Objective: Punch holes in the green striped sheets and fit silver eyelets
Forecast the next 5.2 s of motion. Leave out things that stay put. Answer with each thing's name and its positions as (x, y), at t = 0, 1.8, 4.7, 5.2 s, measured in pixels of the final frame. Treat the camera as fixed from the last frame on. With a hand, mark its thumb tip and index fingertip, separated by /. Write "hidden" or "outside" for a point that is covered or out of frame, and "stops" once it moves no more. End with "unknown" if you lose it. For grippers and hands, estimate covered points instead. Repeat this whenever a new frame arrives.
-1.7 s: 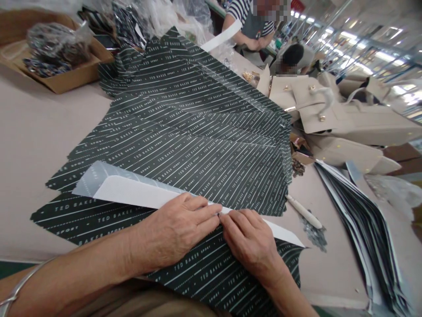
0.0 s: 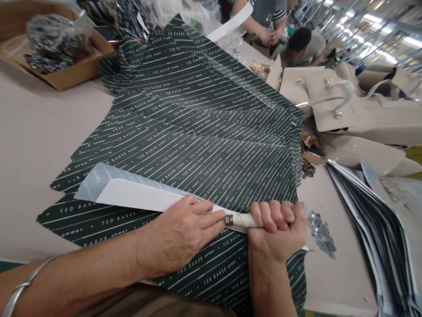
cream-handled metal-tipped tool: (257, 219) (249, 215) (297, 221) (297, 221)
green striped sheet with white strip: (191, 236) (202, 236) (412, 251) (412, 251)
left hand: (215, 234)/(225, 225) (211, 237)/(216, 231) unknown
right hand: (296, 199)/(289, 226) (238, 191)/(246, 227) (308, 180)/(304, 179) (309, 177)/(309, 187)

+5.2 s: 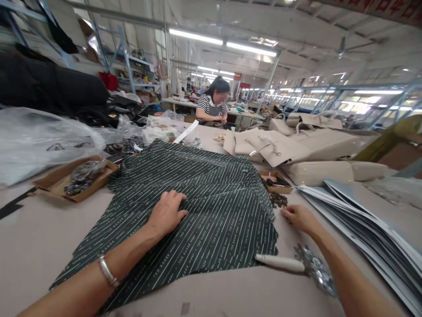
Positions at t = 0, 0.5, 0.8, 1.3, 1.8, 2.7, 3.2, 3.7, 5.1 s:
green striped sheet with white strip: (178, 238) (174, 242) (170, 247) (176, 243) (178, 238) (172, 259) outside outside outside
left hand: (182, 208)/(185, 200) (179, 213)/(181, 217) (179, 215)/(180, 219) (179, 215)/(180, 218) (180, 214)/(182, 211) (179, 215)/(182, 214) (199, 270)/(191, 274) (207, 295)/(205, 299) (202, 307)/outside
right hand: (279, 209)/(285, 218) (276, 228)/(274, 227) (264, 215)/(261, 218) (263, 210)/(258, 209) (260, 216)/(255, 214) unknown

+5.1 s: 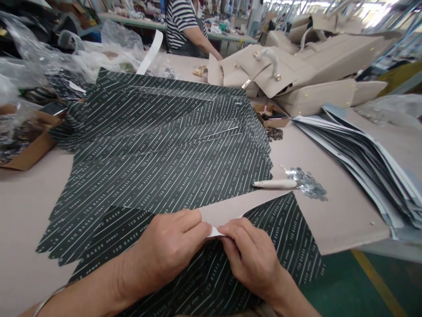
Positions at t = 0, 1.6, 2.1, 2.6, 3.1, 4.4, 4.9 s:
green striped sheet with white strip: (204, 269) hidden hidden hidden (181, 232) (175, 239) (174, 238)
small silver eyelet washer: hidden hidden (304, 187) (300, 182) (246, 174) (203, 203) (201, 203)
right hand: (225, 234)/(218, 235) (304, 190)/(298, 188) (310, 188)/(303, 191) (304, 182)/(301, 192) (250, 175)/(252, 185) (208, 203)/(204, 209) (207, 199)/(204, 207)

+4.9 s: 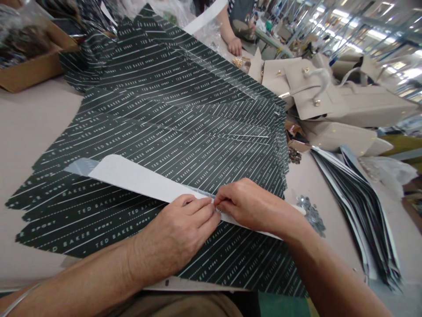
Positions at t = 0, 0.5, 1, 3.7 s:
cream-handled metal-tipped tool: (297, 210) (295, 206) (293, 202) (245, 196)
green striped sheet with white strip: (181, 236) (191, 235) (199, 241) (175, 246)
small silver eyelet washer: (215, 204) (219, 209) (221, 210) (218, 210)
small silver eyelet washer: hidden (258, 180) (250, 197) (250, 197)
left hand: (211, 225)/(221, 215) (212, 226)/(224, 217) (212, 225)/(225, 219) (211, 228)/(214, 223)
right hand: (224, 203)/(217, 210) (263, 188)/(256, 185) (296, 209)/(294, 202) (237, 170)/(229, 193)

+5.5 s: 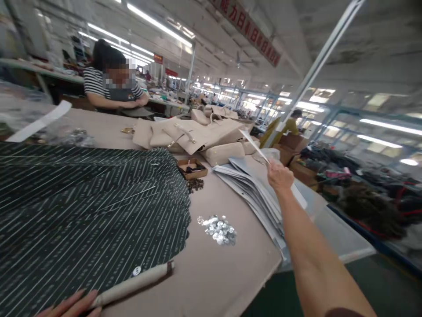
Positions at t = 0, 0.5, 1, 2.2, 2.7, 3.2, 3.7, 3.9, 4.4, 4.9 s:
green striped sheet with white strip: (274, 185) (241, 182) stops
green striped sheet with white strip: (92, 251) (92, 251) (92, 251) outside outside outside outside outside outside outside
right hand: (266, 165)/(268, 162) (221, 189)/(220, 189) (186, 194)/(190, 194) (54, 257)/(64, 258) (89, 244)/(90, 241) (45, 256)/(62, 257) (41, 275)/(43, 275) (37, 280)/(32, 285) (41, 278)/(34, 280) (40, 283)/(35, 289)

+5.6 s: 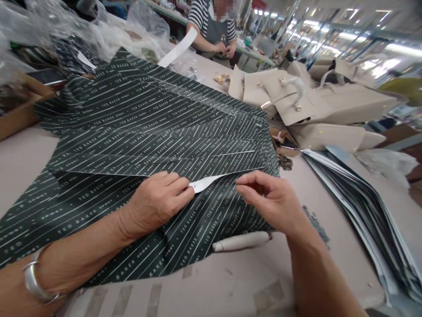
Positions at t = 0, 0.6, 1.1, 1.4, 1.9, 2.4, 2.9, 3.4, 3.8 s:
cream-handled metal-tipped tool: (242, 241) (242, 241) (242, 241) (242, 241) (242, 241) (242, 241) (242, 241) (280, 215) (250, 216)
green striped sheet with white strip: (165, 220) (162, 228) (155, 233) (157, 238) (157, 241) (157, 241) (154, 239) (178, 235) (185, 253)
small silver eyelet washer: hidden hidden (247, 238) (225, 214) (191, 196) (192, 194) (191, 194) (205, 206) (217, 216)
left hand: (189, 188)/(188, 193) (184, 202)/(190, 201) (183, 210)/(191, 205) (181, 216)/(192, 201) (181, 218)/(190, 201) (181, 217)/(193, 201) (181, 212)/(196, 199) (196, 219)/(210, 213) (206, 232)/(220, 223)
right hand: (237, 188)/(234, 189) (251, 236)/(244, 240) (257, 241)/(251, 248) (226, 218)/(228, 223) (193, 197)/(193, 199) (194, 195)/(192, 200) (239, 264)/(228, 236) (286, 230)/(280, 223) (287, 188)/(278, 203)

